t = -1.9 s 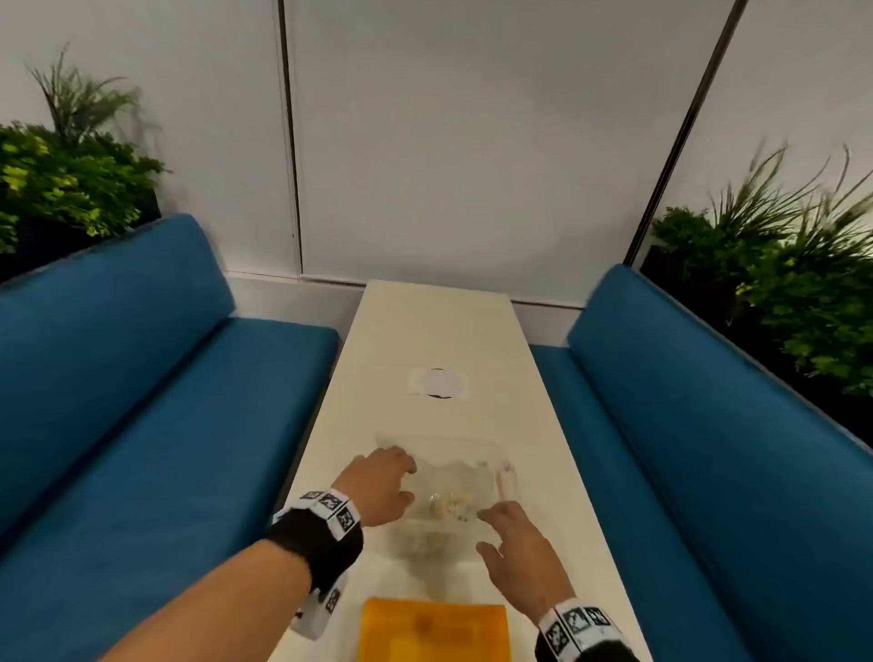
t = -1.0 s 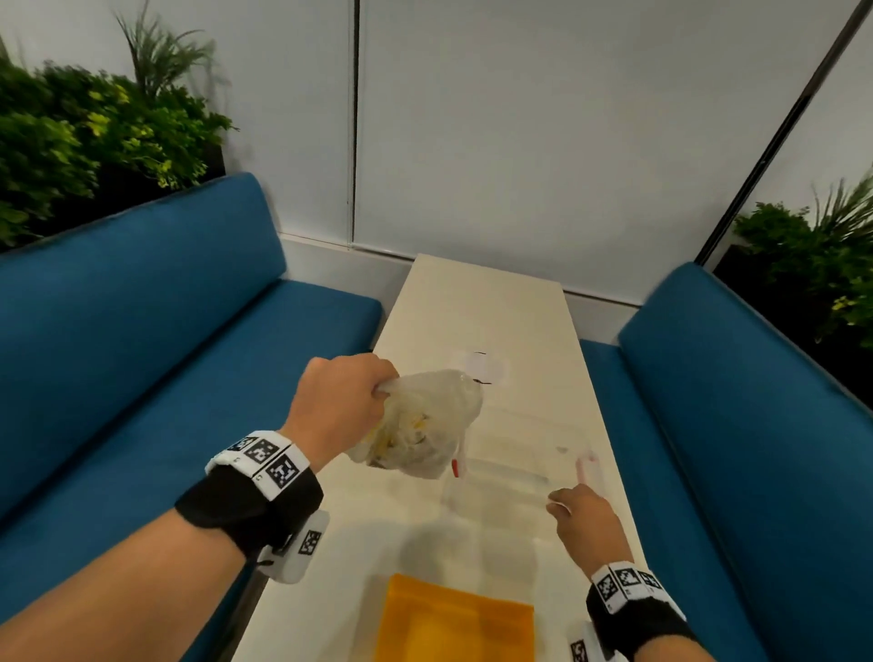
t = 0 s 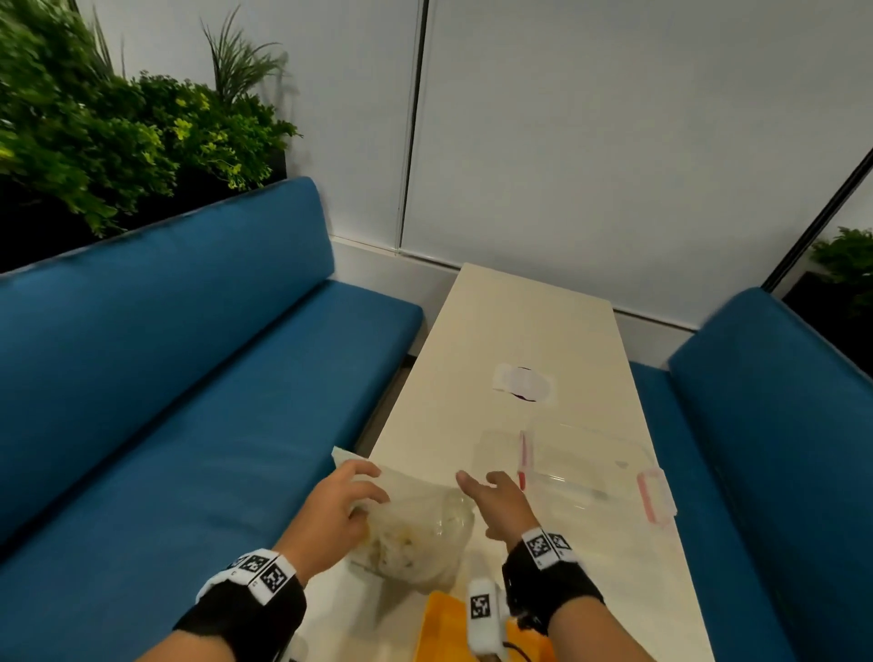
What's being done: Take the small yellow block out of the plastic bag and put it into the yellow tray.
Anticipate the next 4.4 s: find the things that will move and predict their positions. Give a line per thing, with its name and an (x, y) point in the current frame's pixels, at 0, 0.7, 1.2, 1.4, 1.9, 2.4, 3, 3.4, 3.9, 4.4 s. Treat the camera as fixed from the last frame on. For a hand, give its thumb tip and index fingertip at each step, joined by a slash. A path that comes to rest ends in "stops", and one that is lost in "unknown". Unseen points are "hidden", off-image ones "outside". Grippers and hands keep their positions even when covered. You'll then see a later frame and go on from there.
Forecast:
translucent plastic bag of tea bags: (412, 530) (391, 505) (403, 531) (398, 529) (402, 500) (417, 437) (423, 503) (416, 529) (408, 515) (410, 519)
left hand: (356, 510)/(389, 512) (326, 428)/(330, 422) (458, 445)/(464, 439) (432, 448)/(434, 446) (341, 437)/(343, 425) (382, 343)/(378, 367) (353, 524)/(378, 502) (371, 531)/(402, 521) (366, 470)/(375, 479) (370, 468)/(366, 500)
right hand: (458, 473)/(484, 475) (488, 450)/(484, 442) (476, 462)/(467, 458) (475, 468)/(467, 466) (500, 468)/(497, 468) (487, 388)/(502, 401) (490, 562)/(475, 531) (489, 538)/(486, 520) (441, 533)/(457, 523) (442, 495)/(448, 502)

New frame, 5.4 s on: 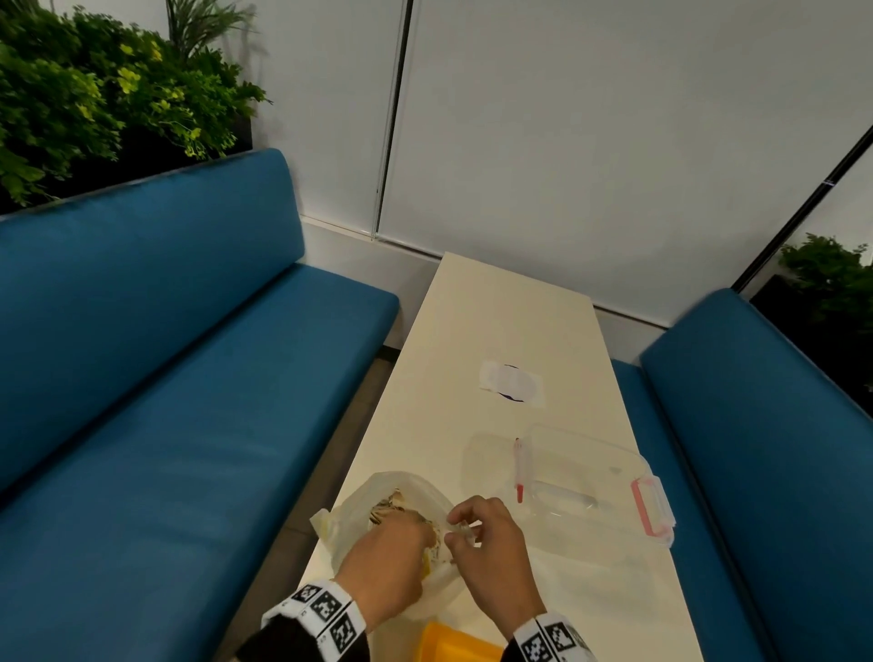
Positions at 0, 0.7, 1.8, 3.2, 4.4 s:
translucent plastic bag of tea bags: (390, 525) (399, 526) (400, 534) (397, 561) (397, 561)
bunch of white and yellow tea bags: hidden hidden hidden (432, 599) outside
left hand: (417, 561)/(436, 531) (428, 567)/(445, 536) (434, 553)/(432, 543) (442, 560)/(450, 534) outside/(455, 649)
right hand: (450, 536)/(446, 526) (472, 536)/(459, 532) (480, 545)/(466, 540) (429, 617)/(414, 582) (469, 656)/outside

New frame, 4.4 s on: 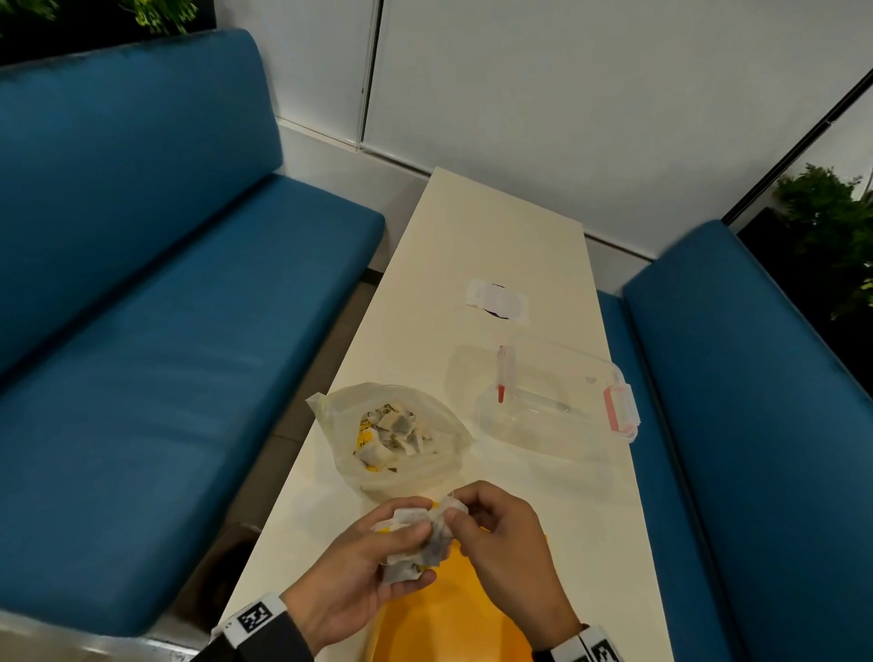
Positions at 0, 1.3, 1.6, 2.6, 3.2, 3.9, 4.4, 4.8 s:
bunch of white and yellow tea bags: (413, 542) (376, 631) (372, 630) (367, 626) (374, 557) (384, 555) (371, 554) (357, 553)
small tea bag with yellow tag: (447, 513) (427, 552) (410, 548) hidden hidden hidden hidden (404, 531)
left hand: (430, 529)/(438, 510) outside/(412, 613) (397, 660)/(408, 610) (392, 653)/(405, 606) (393, 532)/(405, 526) (384, 501)/(412, 523) (374, 513)/(398, 521) (371, 532)/(384, 518)
right hand: (451, 512)/(443, 518) (436, 531)/(423, 532) (425, 527)/(410, 526) (402, 510)/(407, 514) (414, 524)/(404, 524) (406, 543)/(404, 535) (470, 548)/(485, 562) (462, 564)/(449, 542)

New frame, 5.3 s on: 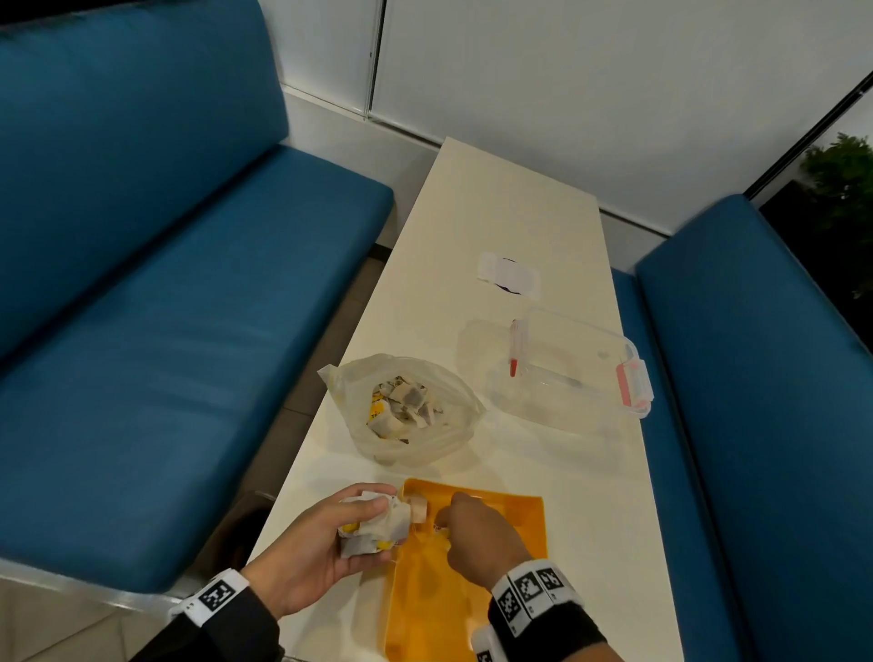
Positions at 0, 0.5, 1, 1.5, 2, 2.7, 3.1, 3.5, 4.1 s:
yellow tray: (467, 575) (467, 575) (467, 575) (479, 568) (481, 567) (477, 569) (441, 560) stops
bunch of white and yellow tea bags: (375, 525) (374, 525) (377, 527) (385, 540) (384, 540) (396, 531) (366, 513) (376, 523) (374, 499)
small tea bag with yellow tag: (445, 527) (424, 516) (426, 505) (423, 496) (420, 497) (392, 492) stops
small tea bag with yellow tag: hidden hidden hidden hidden hidden hidden hidden (395, 519) (419, 503)
left hand: (387, 502)/(398, 493) (387, 504)/(399, 495) (399, 521)/(403, 504) (413, 559)/(409, 523) (413, 563)/(409, 526) (424, 552)/(421, 514) (393, 530)/(392, 493) (396, 488)/(411, 484) (395, 497)/(395, 468)
right hand: (461, 534)/(433, 515) (440, 521)/(411, 493) (443, 504)/(431, 491) (433, 498)/(425, 498) (425, 508)/(434, 503) (471, 482)/(472, 476) (455, 474)/(452, 462) (397, 521)/(395, 506) (427, 504)/(434, 503)

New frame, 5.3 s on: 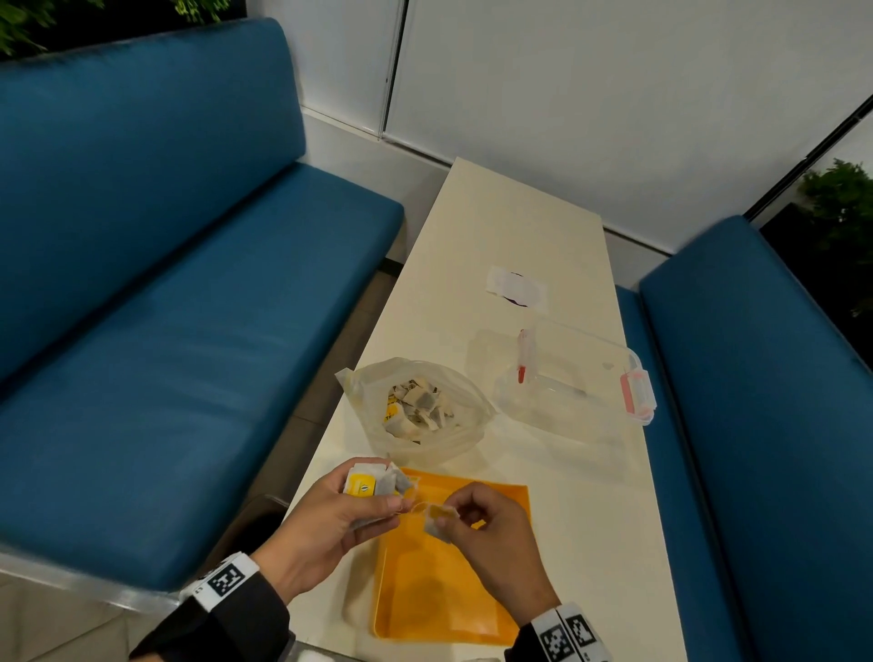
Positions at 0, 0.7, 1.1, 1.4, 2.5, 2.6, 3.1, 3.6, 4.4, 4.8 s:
bunch of white and yellow tea bags: (377, 487) (366, 490) (372, 505) (373, 506) (375, 500) (375, 502) (387, 504) (385, 495) (360, 502) (371, 514)
small tea bag with yellow tag: (441, 521) (428, 523) (408, 505) (407, 495) stops
small tea bag with yellow tag: hidden hidden hidden hidden hidden hidden (398, 497) (423, 487) (423, 514) (412, 525)
left hand: (400, 504)/(396, 467) (390, 511)/(384, 475) (395, 528)/(390, 487) (398, 534)/(393, 493) (399, 520)/(396, 487) (393, 483)/(397, 478) (375, 439)/(414, 475) (385, 448)/(412, 474) (369, 470)/(385, 473) (382, 487)/(396, 488)
right hand: (435, 522)/(445, 520) (432, 515)/(440, 518) (409, 510)/(413, 511) (402, 502)/(402, 502) (420, 501)/(422, 491) (433, 488)/(430, 477) (392, 496)/(378, 478) (431, 481)/(423, 472) (428, 509)/(438, 507) (415, 537)/(419, 526)

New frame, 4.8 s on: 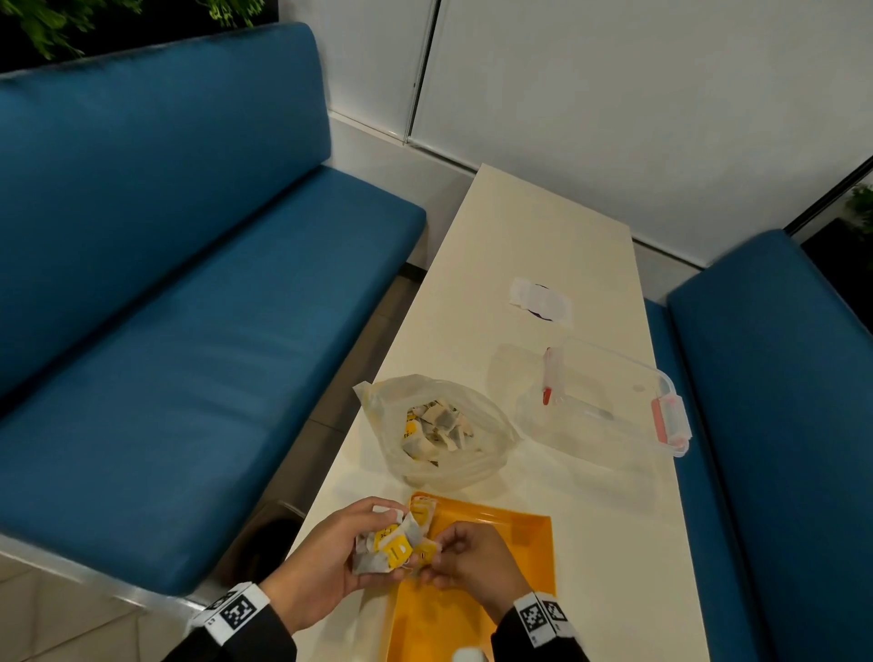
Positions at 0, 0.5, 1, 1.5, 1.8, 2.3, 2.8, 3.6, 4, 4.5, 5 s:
bunch of white and yellow tea bags: (386, 543) (388, 543) (389, 545) (391, 540) (393, 535) (387, 530) (370, 522) (380, 539) (387, 554) (388, 552) (398, 563)
small tea bag with yellow tag: (427, 551) (425, 530) (422, 519) hidden hidden hidden (418, 534) (418, 534) hidden hidden hidden
small tea bag with yellow tag: hidden hidden hidden hidden hidden (421, 534) (455, 523) (419, 550) (421, 545) hidden hidden
left hand: (398, 515)/(413, 516) (401, 515)/(415, 516) (401, 510)/(417, 517) (404, 493)/(427, 516) (409, 497)/(428, 519) (402, 497)/(418, 508) (386, 490)/(403, 501) (395, 506)/(412, 516) (405, 522)/(420, 529) (395, 499)/(421, 531) (399, 469)/(432, 523)
right hand: (430, 566)/(435, 555) (428, 538)/(426, 533) (427, 526)/(426, 528) (415, 553)/(392, 524) (414, 553)/(405, 537) (422, 544)/(413, 537) (466, 528)/(469, 522) (413, 559)/(413, 553) (421, 549)/(418, 555) (429, 544)/(422, 543) (415, 553)/(379, 530)

